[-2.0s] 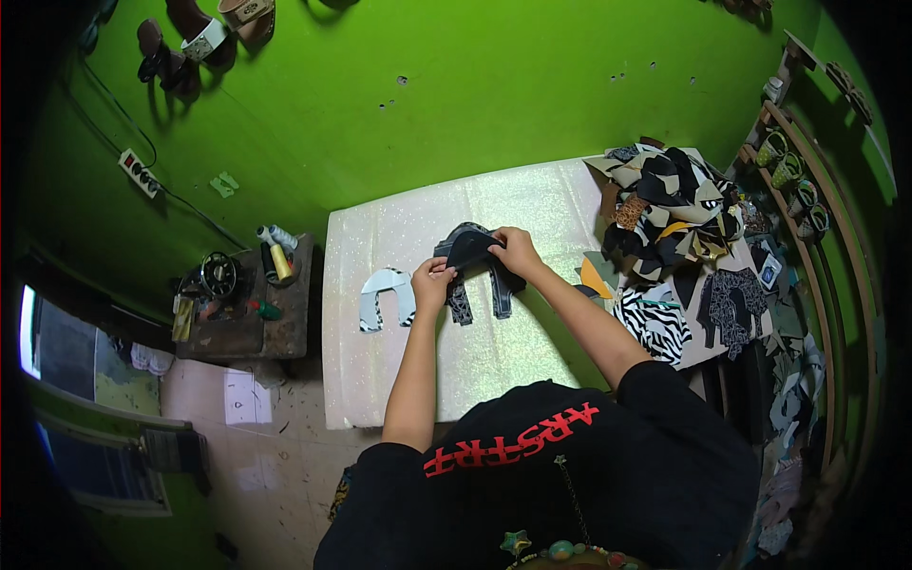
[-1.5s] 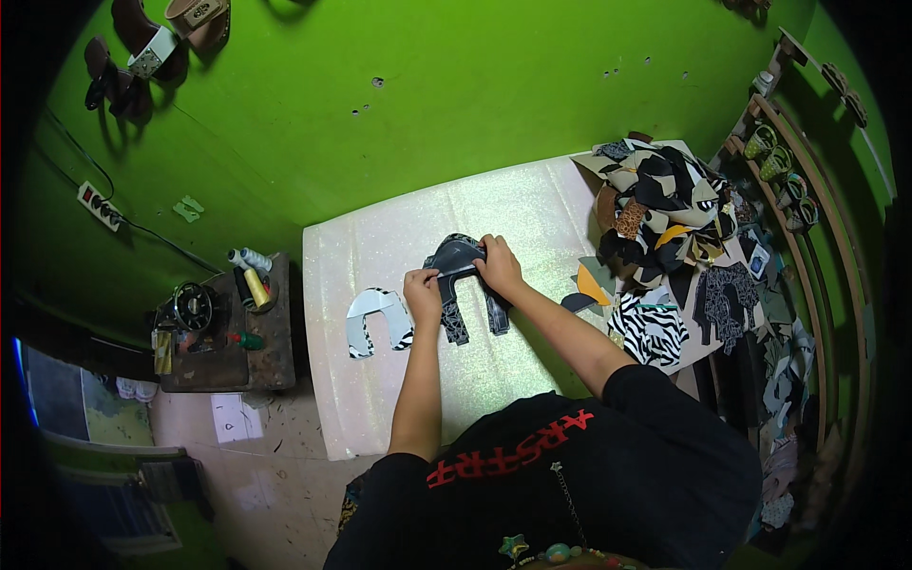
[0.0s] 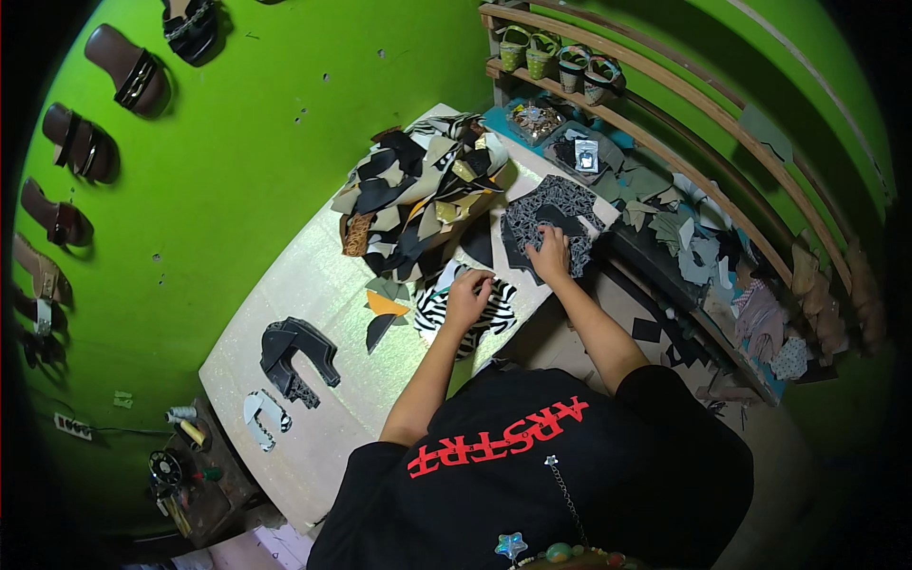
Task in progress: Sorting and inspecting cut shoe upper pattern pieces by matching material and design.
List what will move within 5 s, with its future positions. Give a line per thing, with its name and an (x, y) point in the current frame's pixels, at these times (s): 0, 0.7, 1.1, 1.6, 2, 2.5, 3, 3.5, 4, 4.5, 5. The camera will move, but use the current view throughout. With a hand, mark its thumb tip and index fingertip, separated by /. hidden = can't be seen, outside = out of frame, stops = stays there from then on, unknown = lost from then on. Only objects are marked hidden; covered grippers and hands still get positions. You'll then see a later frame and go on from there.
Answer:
black U-shaped shoe upper: (513, 248) (513, 248) (513, 248) (512, 241) (509, 236) (513, 230) (504, 229) (483, 233) (460, 198) (424, 207) (318, 292)
gray web-patterned U-shaped shoe upper: (547, 208) (546, 208) (546, 206) (546, 205) (543, 204) (549, 201) (549, 211) (545, 210) (548, 184) (544, 213) (544, 217)
left hand: (489, 282)/(490, 278) (498, 269)/(484, 254) (490, 263)/(468, 243) (512, 261)/(501, 259) (512, 257)/(504, 260) (511, 247)/(502, 248) (486, 248)/(480, 253) (462, 249)/(457, 256) (433, 236)/(430, 239) (436, 251)/(408, 240) (348, 320)/(345, 314)
right hand: (532, 245)/(540, 229) (526, 259)/(541, 236) (530, 254)/(535, 239) (525, 260)/(537, 234) (524, 258)/(538, 224) (529, 254)/(534, 223) (520, 248)/(531, 219) (519, 245)/(529, 213) (557, 205)/(561, 177) (509, 258)/(514, 241) (476, 253)/(495, 229)

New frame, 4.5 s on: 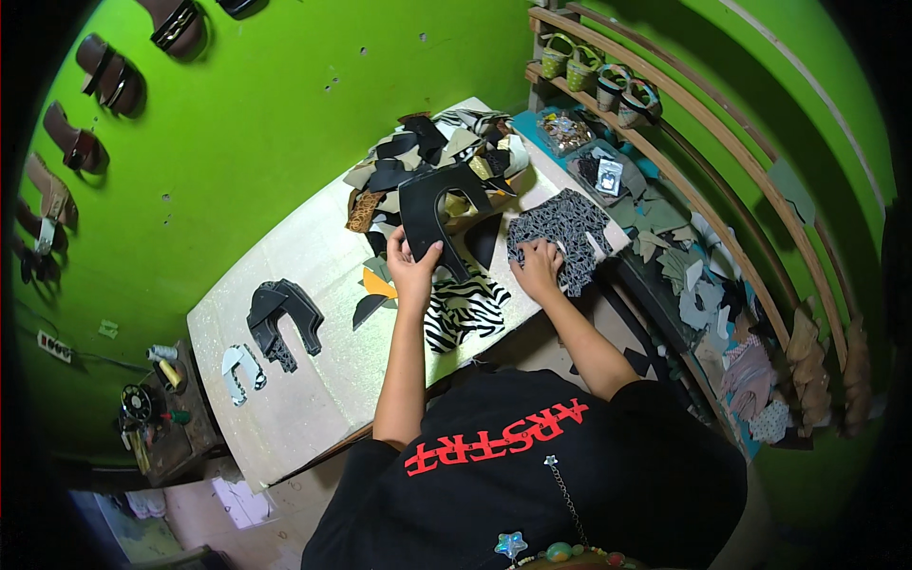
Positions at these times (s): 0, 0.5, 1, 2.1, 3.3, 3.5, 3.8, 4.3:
black U-shaped shoe upper: (430, 197) (318, 259) (267, 318) (245, 315) (238, 315) (224, 327) (209, 340) (209, 340)
black half-moon piece with pale backing: (483, 239) (485, 230) (494, 236) (303, 283) (299, 279) (283, 290) (284, 289) (263, 301)
left hand: (439, 243)/(413, 226) (339, 293)/(337, 287) (289, 336)/(285, 328) (283, 343)/(273, 336) (285, 327)/(256, 328) (269, 317)/(255, 316) (272, 319)/(277, 312) (262, 320)/(260, 314)
right hand: (512, 264)/(520, 248) (481, 252)/(504, 232) (461, 236)/(471, 239) (310, 294)/(312, 276) (308, 289)/(309, 276) (303, 297)/(301, 272) (275, 299)/(270, 302) (284, 289)/(289, 286)

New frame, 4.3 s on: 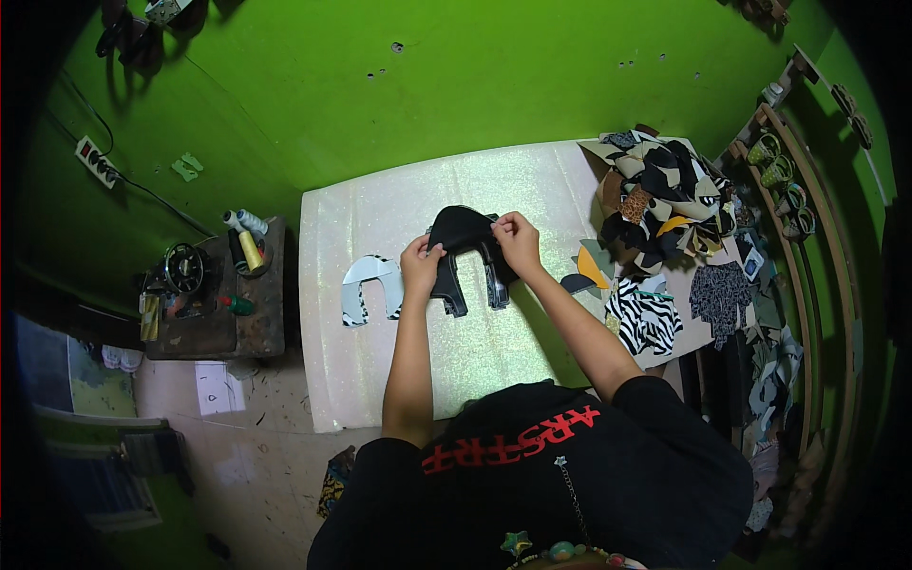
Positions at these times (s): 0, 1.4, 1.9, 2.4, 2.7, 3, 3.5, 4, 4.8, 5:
black U-shaped shoe upper: (450, 265) (481, 243) (466, 242) stops
left hand: (441, 245)/(435, 237) (479, 275)/(467, 238) (525, 255)/(506, 228) (644, 211)/(641, 189) (653, 182)/(650, 164) (659, 170)/(657, 147) (662, 193)/(660, 178) (661, 200)/(660, 184) stops
right hand: (493, 226)/(497, 226) (506, 247)/(506, 244) (579, 241)/(579, 238) (684, 164)/(690, 157) (659, 186)/(656, 164) (660, 205)/(651, 192) (683, 157)/(678, 151) (634, 162)/(629, 140) (624, 146)/(603, 140) (621, 147)/(602, 143)

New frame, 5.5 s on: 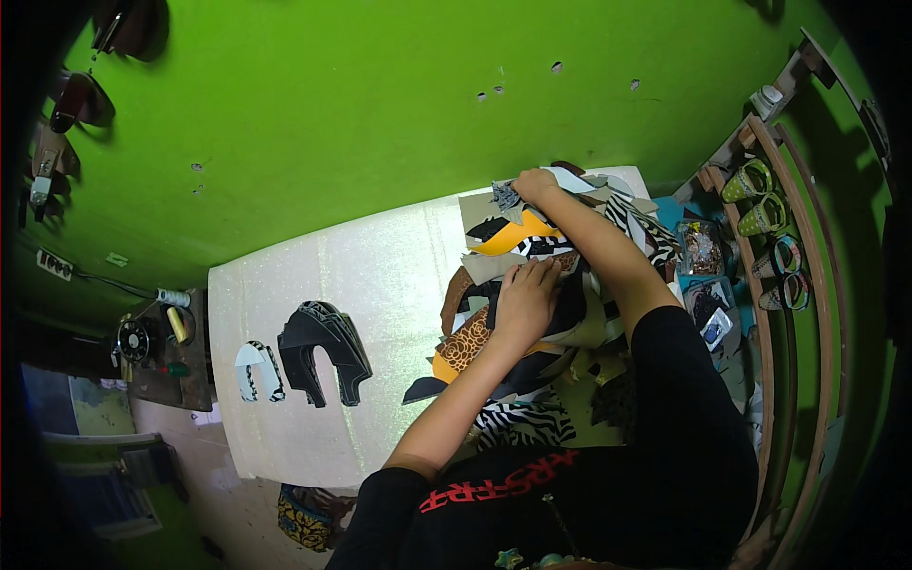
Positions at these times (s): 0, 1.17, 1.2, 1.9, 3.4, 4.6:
web-patterned half-moon piece with white backing: (506, 192) (651, 140) (651, 140) (660, 140) (557, 425) (547, 396)
dark gray half-moon piece: hidden (562, 192) (564, 192) (545, 165) (628, 437) (594, 426)
left hand: (555, 291)/(557, 264) (544, 195)/(511, 177) (549, 191)/(512, 176) (531, 171)/(517, 167) (516, 427)/(529, 430) (531, 409)/(527, 392)
right hand: (525, 192)/(524, 193) (634, 145)/(620, 114) (636, 147)/(623, 116) (646, 151)/(641, 120) (643, 409)/(653, 389) (614, 410)/(640, 391)

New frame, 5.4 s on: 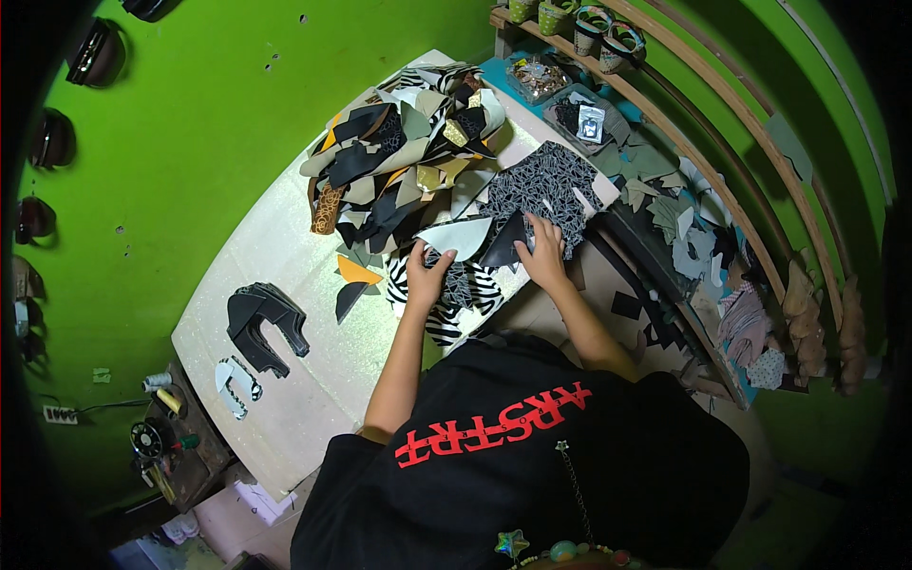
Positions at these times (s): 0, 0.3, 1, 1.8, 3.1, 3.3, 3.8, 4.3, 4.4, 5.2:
gray web-patterned U-shaped shoe upper: (539, 182) (539, 182) (539, 182) (539, 182) (453, 186) (394, 214) (295, 308) (264, 324) (258, 317) (254, 309)
web-patterned half-moon piece with white backing: (457, 237) (477, 242) (471, 248) (472, 229) stops
left hand: (452, 253)/(444, 244) (476, 263)/(467, 244) (429, 257)/(416, 247) (441, 255)/(432, 244) (442, 214)/(438, 206) (378, 244)/(379, 237) (286, 361)/(278, 344) (269, 370)/(258, 358) (262, 364)/(251, 352) (276, 355)/(258, 346)
right hand: (518, 248)/(528, 216) (500, 235)/(504, 217) (501, 236)/(502, 229) (490, 272)/(498, 231) (470, 218)/(471, 213) (442, 229)/(416, 234) (341, 300)/(346, 283) (297, 317)/(293, 303) (292, 311)/(285, 301) (304, 326)/(291, 297)

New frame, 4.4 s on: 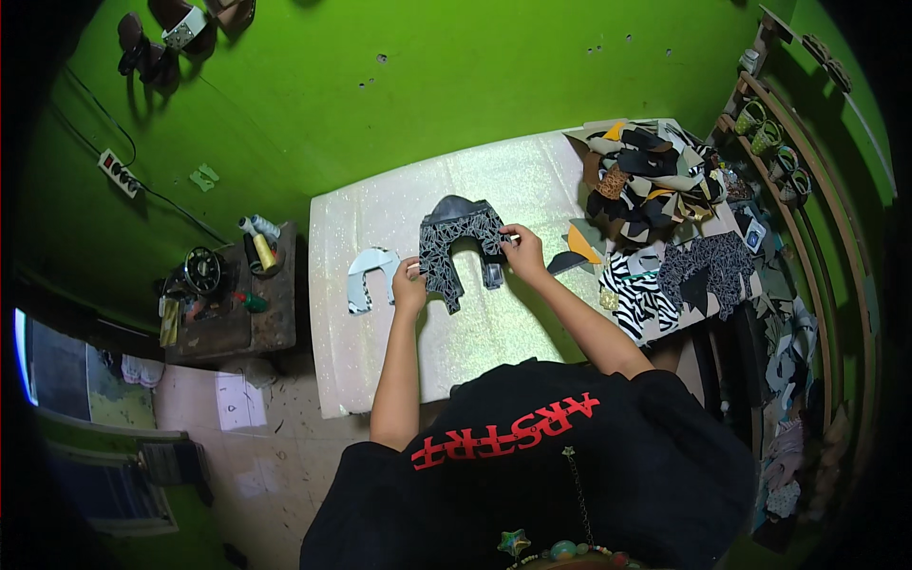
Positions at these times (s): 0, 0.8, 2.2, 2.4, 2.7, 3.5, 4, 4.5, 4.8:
web-patterned half-moon piece with white backing: (684, 259) (684, 259) (683, 268) (677, 275) (684, 269) (618, 253) (634, 298) (672, 326) (666, 332)
left hand: (425, 277)/(420, 260) (452, 276)/(438, 258) (646, 288)/(646, 281) (663, 287)/(661, 280) (672, 296)/(667, 271) (594, 270)/(595, 268) (610, 302)/(607, 298) (653, 325)/(653, 313) (650, 326)/(646, 316)
right hand: (503, 246)/(503, 234) (501, 266)/(507, 235) (680, 268)/(680, 270) (685, 272)/(682, 271) (682, 272)/(681, 269) (664, 265)/(661, 261) (683, 294)/(705, 295) (684, 292)/(698, 290) (685, 284)/(698, 280)

